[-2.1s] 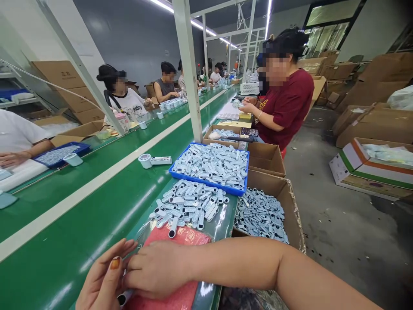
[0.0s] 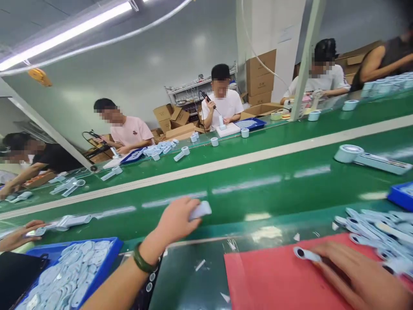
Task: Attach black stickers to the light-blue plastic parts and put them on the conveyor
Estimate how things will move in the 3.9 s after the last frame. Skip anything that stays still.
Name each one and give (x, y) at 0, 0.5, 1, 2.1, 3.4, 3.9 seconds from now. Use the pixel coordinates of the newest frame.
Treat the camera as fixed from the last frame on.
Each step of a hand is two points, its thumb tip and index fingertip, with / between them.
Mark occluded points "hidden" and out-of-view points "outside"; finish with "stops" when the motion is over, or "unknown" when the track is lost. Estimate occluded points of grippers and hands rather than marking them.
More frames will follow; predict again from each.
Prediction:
light-blue plastic body with round head: (196, 211) (347, 309) outside hidden outside outside
light-blue cover with black sticker: hidden (338, 268) (312, 285) outside hidden hidden
left hand: (201, 220)/(201, 210) (298, 294)/(290, 271) (304, 288)/(303, 284) outside/(320, 308) (278, 221)/(296, 208) (284, 225)/(300, 224)

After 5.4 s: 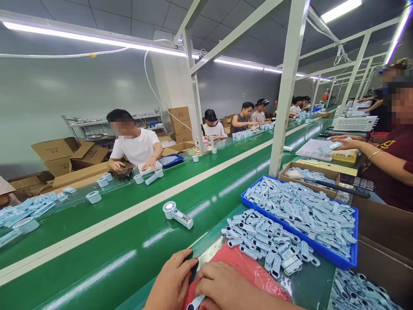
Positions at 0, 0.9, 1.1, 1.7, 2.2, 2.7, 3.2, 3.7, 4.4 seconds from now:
right hand: outside/(198, 299) outside/(196, 296) outside/(196, 296) (198, 308)/(197, 295) outside/(197, 294) outside/(196, 293) outside/(194, 291) (194, 303)/(192, 291) (194, 302)/(192, 291)

